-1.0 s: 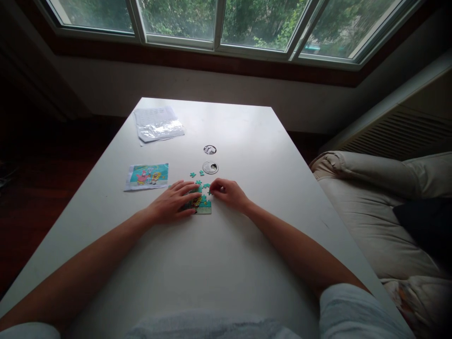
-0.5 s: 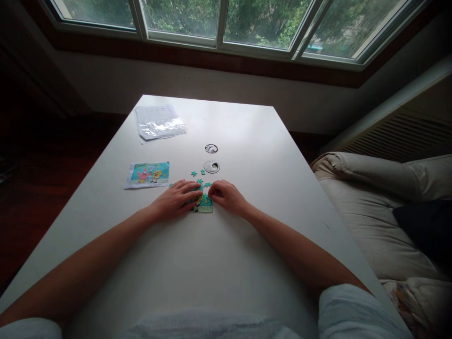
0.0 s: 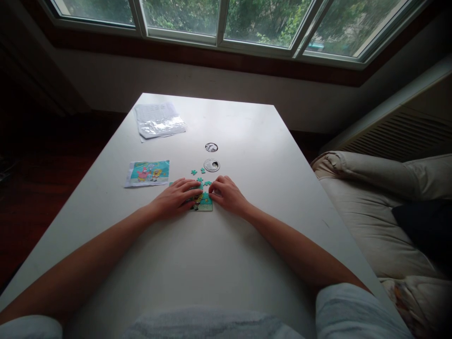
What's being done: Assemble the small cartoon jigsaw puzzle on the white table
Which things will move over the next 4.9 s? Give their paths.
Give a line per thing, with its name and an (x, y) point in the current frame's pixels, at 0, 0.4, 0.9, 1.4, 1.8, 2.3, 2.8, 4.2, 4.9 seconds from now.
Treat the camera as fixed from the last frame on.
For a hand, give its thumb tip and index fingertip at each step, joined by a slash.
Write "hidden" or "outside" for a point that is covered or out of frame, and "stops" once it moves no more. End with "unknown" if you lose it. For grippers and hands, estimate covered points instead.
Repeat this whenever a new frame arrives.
partly assembled cartoon jigsaw puzzle: (196, 198) (196, 198) (196, 198) (194, 199) (194, 199) (192, 200) (193, 200) (188, 206) (191, 207)
teal jigsaw piece: (210, 193) (210, 192) (211, 195) (208, 197) (207, 196) (207, 196) (208, 195) (217, 184) hidden
left hand: (194, 201)/(204, 193) (194, 202)/(204, 193) (195, 202)/(204, 193) (195, 203)/(206, 199) (195, 204)/(207, 200) (195, 205)/(206, 203) (193, 206)/(210, 203) (211, 240)/(221, 216) (209, 234)/(218, 208)
right hand: (211, 194)/(210, 194) (216, 192)/(211, 193) (213, 199)/(211, 195) (212, 199)/(211, 198) (212, 198)/(206, 199) (210, 197)/(204, 195) (213, 199)/(205, 197) (219, 183)/(217, 185) (209, 175)/(205, 172)

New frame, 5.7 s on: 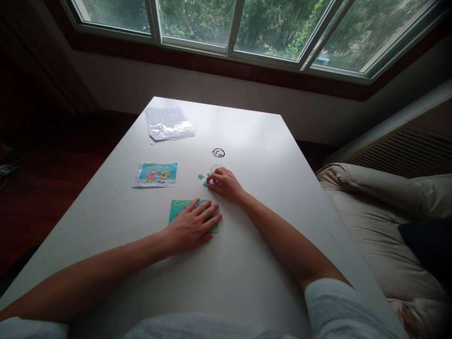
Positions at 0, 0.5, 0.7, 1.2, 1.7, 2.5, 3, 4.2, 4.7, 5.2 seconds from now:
partly assembled cartoon jigsaw puzzle: (193, 214) (190, 214) (191, 212) (193, 204) (192, 204) (192, 204) (192, 204) (192, 204) (194, 206) (194, 208)
teal jigsaw piece: (201, 176) (201, 176) (201, 177) (199, 180) (207, 191) (211, 203) (210, 204) stops
left hand: (213, 234)/(222, 217) (214, 233)/(223, 231) (214, 232)/(221, 229) (198, 217)/(206, 208) (199, 218)/(206, 207) (200, 215)/(208, 209) (200, 216)/(209, 209) (203, 218)/(209, 208) (205, 224)/(212, 212) (205, 224)/(212, 211)
right hand: (209, 185)/(208, 183) (204, 180)/(205, 177) (202, 179)/(203, 176) (204, 181)/(204, 178) (212, 192)/(209, 189) (215, 204)/(213, 204) (213, 204)/(214, 204) (215, 201)/(216, 202) (219, 192)/(217, 192) (208, 187)/(207, 184)

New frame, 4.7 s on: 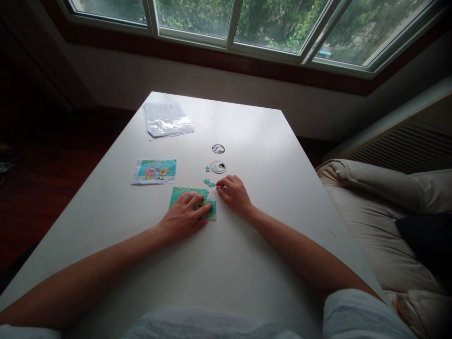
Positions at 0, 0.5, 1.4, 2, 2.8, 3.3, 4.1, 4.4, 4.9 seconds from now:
teal jigsaw piece: (206, 182) (206, 181) (210, 187) (206, 194) stops
left hand: (205, 219)/(212, 207) (205, 220)/(212, 207) (202, 216)/(209, 205) (200, 214)/(209, 207) (200, 214)/(208, 207) (201, 215)/(208, 204) (202, 212)/(206, 198) (203, 214)/(208, 199) (201, 208)/(205, 197)
right hand: (219, 188)/(217, 188) (207, 183)/(207, 180) (209, 184)/(208, 180) (209, 194)/(207, 193) (211, 193)/(208, 194) (215, 188)/(212, 188) (218, 178)/(216, 178) (218, 178)/(216, 179) (216, 182)/(213, 182)

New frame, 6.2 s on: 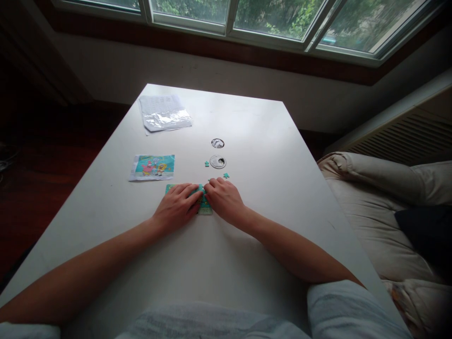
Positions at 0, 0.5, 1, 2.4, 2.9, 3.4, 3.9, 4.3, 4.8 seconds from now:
teal jigsaw piece: (211, 180) (211, 180) (211, 180) (211, 180) (209, 183) (209, 185) (208, 191) stops
left hand: (199, 203)/(204, 194) (199, 204)/(203, 198) (198, 204)/(206, 200) (202, 211)/(208, 204) (200, 207)/(203, 202) (197, 205)/(205, 198) stops
right hand: (208, 193)/(209, 194) (208, 194)/(207, 191) (210, 196)/(207, 196) (216, 182)/(216, 180) (214, 184)/(213, 182) (213, 185)/(210, 184) (212, 190)/(207, 189) stops

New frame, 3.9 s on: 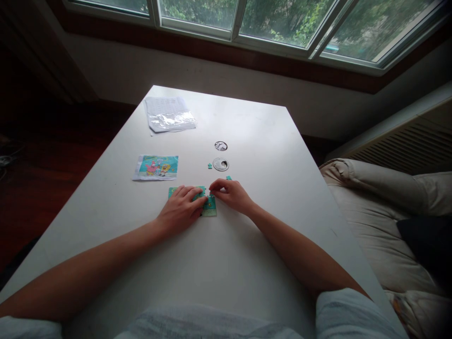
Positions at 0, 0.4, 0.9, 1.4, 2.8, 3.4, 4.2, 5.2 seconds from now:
teal jigsaw piece: (229, 178) (229, 178) (229, 178) (229, 178) (222, 184) (212, 193) (232, 182) (233, 182)
left hand: (201, 208)/(209, 200) (201, 208)/(209, 200) (201, 207)/(209, 201) (200, 207)/(209, 201) (207, 217)/(214, 203) (207, 217)/(214, 202) (206, 217)/(213, 202) (203, 211)/(210, 199)
right hand: (215, 192)/(210, 191) (215, 192)/(211, 192) (213, 192)/(211, 192) (224, 179)/(221, 179) (222, 185)/(223, 184) (213, 192)/(214, 191) (223, 180)/(221, 182) (234, 183)/(232, 180)

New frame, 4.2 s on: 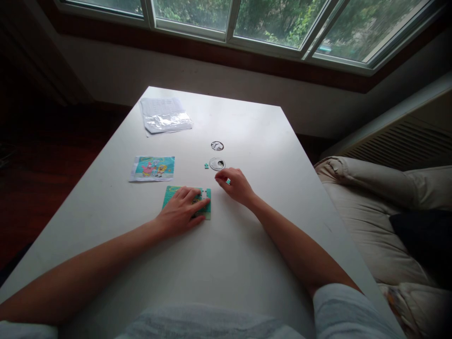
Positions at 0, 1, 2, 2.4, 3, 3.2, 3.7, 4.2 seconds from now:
teal jigsaw piece: (227, 181) (228, 181) (220, 179) (215, 184) (210, 191) stops
right hand: (219, 180)/(217, 181) (230, 183)/(228, 179) (222, 179)/(219, 174) (216, 184)/(215, 182) (213, 191)/(210, 191) stops

